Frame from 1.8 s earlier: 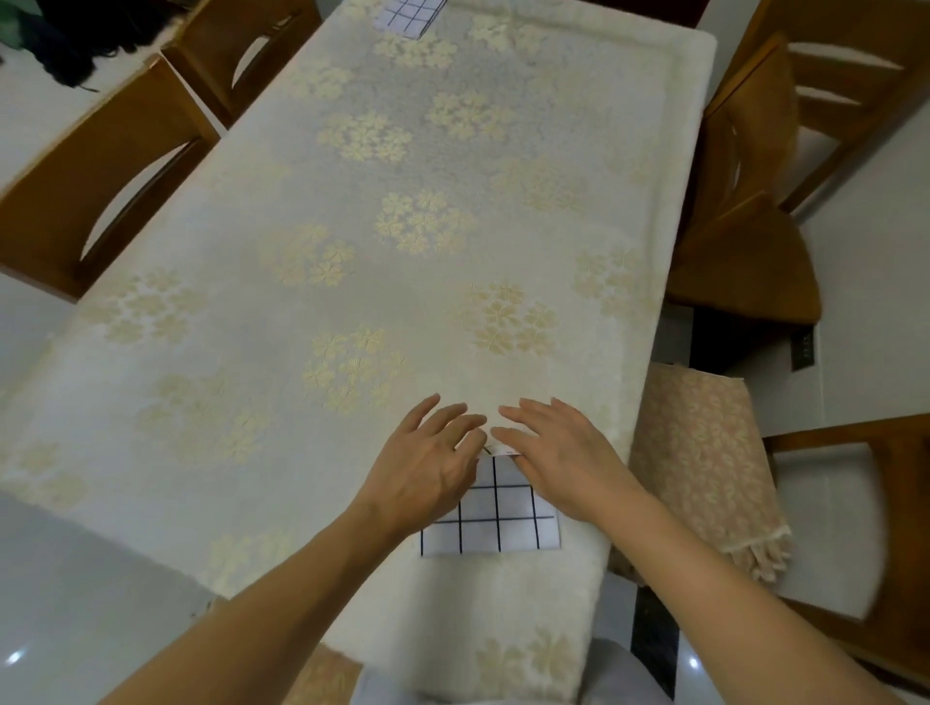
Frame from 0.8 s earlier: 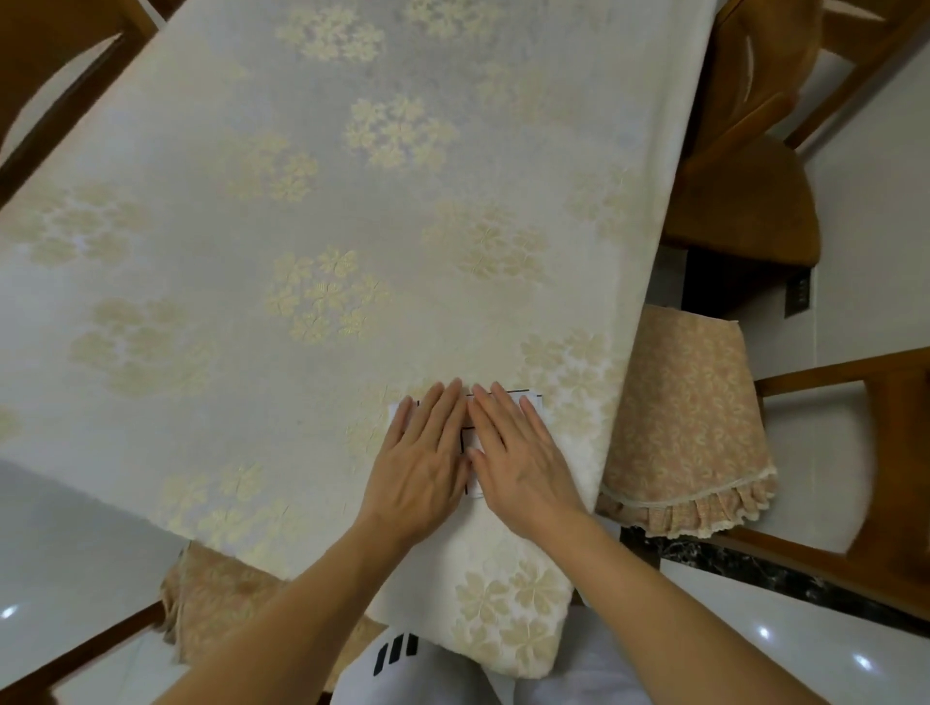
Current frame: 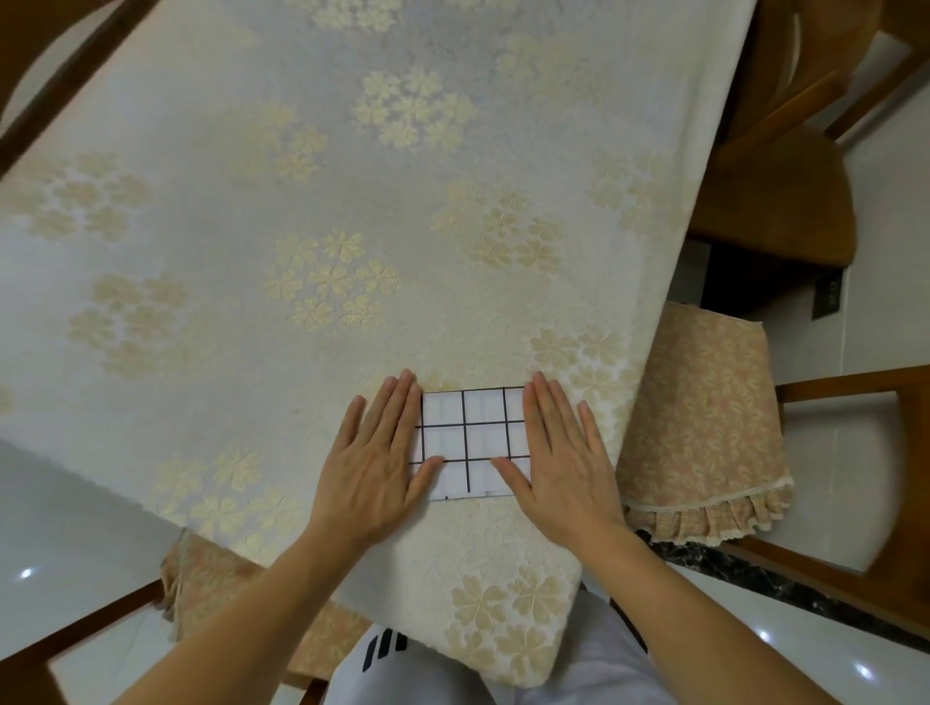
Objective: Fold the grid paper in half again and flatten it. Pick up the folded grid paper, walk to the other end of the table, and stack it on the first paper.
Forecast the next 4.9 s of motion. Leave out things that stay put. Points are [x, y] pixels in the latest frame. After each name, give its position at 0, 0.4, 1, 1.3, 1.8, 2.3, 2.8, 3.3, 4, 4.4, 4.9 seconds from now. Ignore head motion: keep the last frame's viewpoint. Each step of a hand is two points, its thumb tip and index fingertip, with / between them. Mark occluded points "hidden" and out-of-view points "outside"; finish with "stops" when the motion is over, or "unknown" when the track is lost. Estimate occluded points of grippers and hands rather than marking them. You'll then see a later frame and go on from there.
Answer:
white grid paper: [468, 443] [471, 445] [470, 443] [469, 443] [472, 442] [473, 429] [477, 438] [495, 521] outside outside hidden
left hand: [436, 453]/[408, 388] [378, 423]/[365, 413] [391, 438]/[387, 459] [396, 442]/[385, 453] [403, 439]/[394, 446] [385, 426]/[399, 445] [366, 418]/[385, 446] [370, 582]/[400, 588] outside unknown
right hand: [501, 453]/[538, 389] [549, 431]/[561, 397] [532, 417]/[549, 434] [530, 419]/[547, 432] [531, 427]/[534, 445] [548, 401]/[552, 433] [558, 385]/[566, 427] [557, 423]/[594, 466] outside outside unknown

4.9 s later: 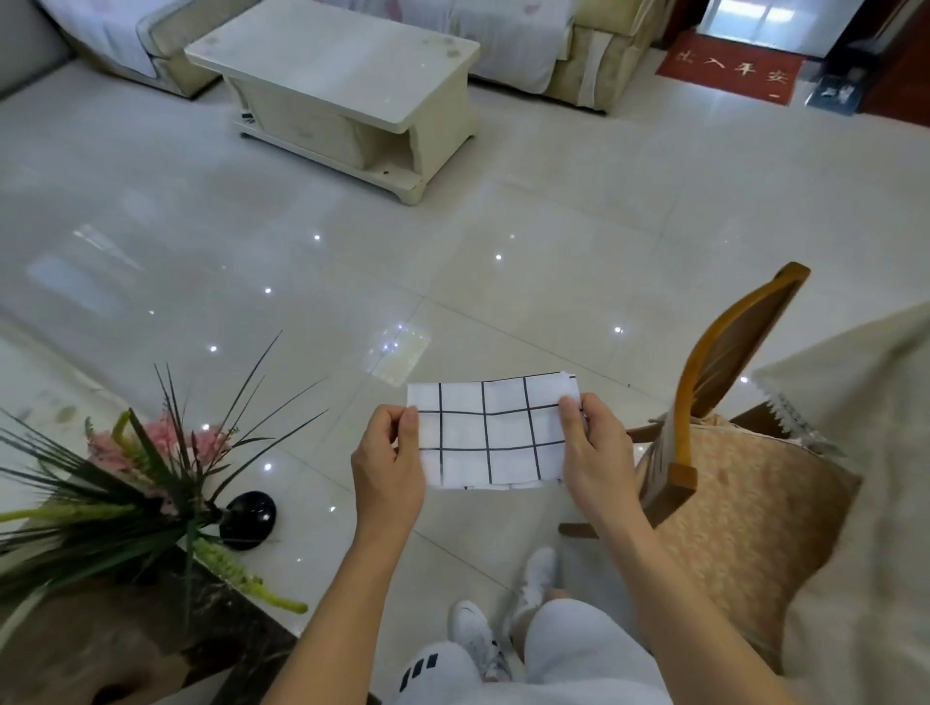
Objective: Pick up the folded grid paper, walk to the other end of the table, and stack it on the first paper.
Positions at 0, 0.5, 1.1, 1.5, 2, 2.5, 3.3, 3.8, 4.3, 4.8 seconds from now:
white grid paper: [491, 432] [525, 284] [585, 186] [599, 120] [651, 82] [787, 72] outside outside outside outside
left hand: [406, 412]/[419, 432] [458, 260]/[465, 277] [531, 158]/[533, 174] [555, 92]/[557, 107] [617, 56]/[615, 69] [756, 44]/[750, 57] outside outside outside outside
right hand: [567, 400]/[570, 437] [588, 267]/[583, 297] [645, 182]/[636, 203] [654, 118]/[644, 138] [705, 89]/[689, 101] [836, 90]/[824, 93] outside outside outside outside

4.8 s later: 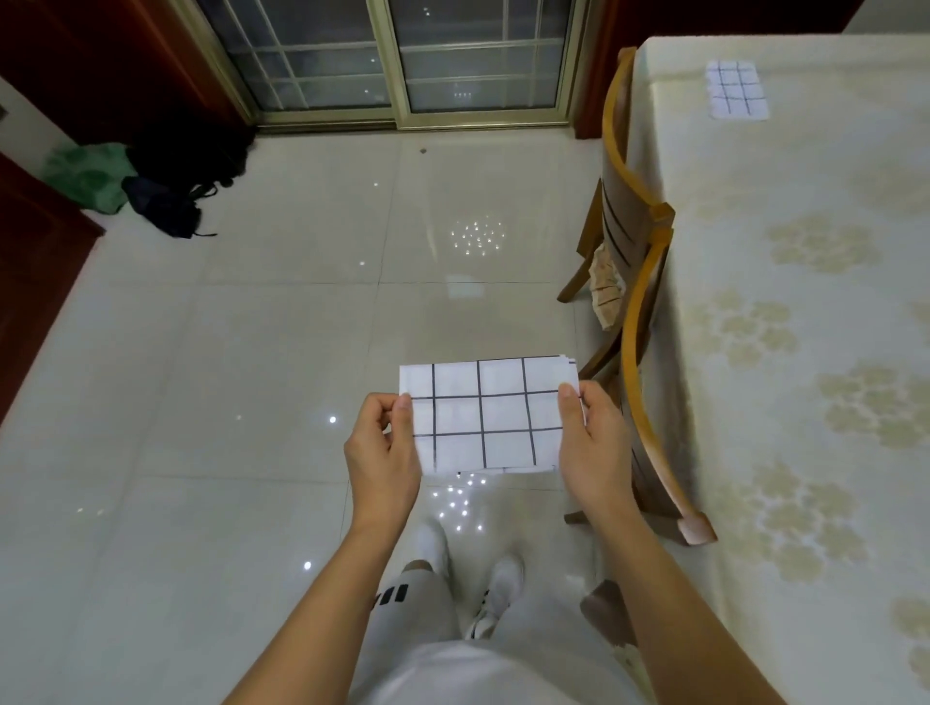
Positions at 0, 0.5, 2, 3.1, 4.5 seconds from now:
white grid paper: [488, 416] [473, 263] [622, 21] [733, 45] [735, 77]
left hand: [401, 399]/[414, 419] [405, 243]/[413, 263] outside/[584, 8] [734, 21]/[725, 22] [677, 73]/[703, 75]
right hand: [567, 387]/[558, 411] [539, 246]/[532, 267] [675, 23]/[659, 39] [757, 65]/[739, 73] [692, 81]/[723, 94]

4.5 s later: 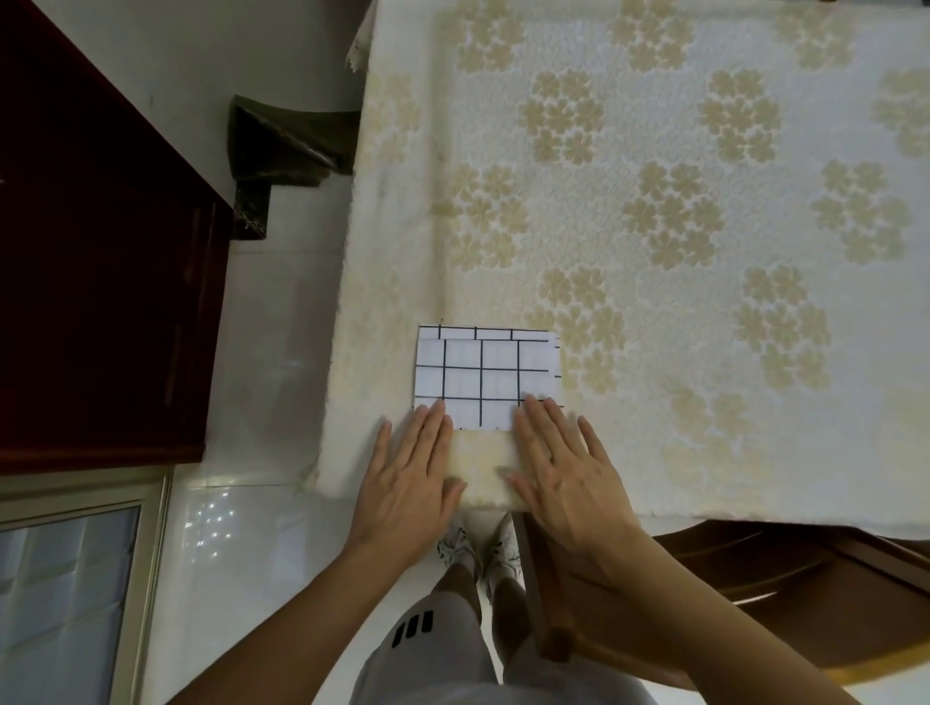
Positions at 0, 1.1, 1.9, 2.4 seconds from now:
left hand: [459, 478]/[439, 421] [437, 428]/[435, 388] [447, 410]/[448, 368] [470, 455]/[450, 397]
right hand: [512, 468]/[526, 410] [528, 444]/[528, 400] [521, 411]/[521, 371] [506, 446]/[526, 390]

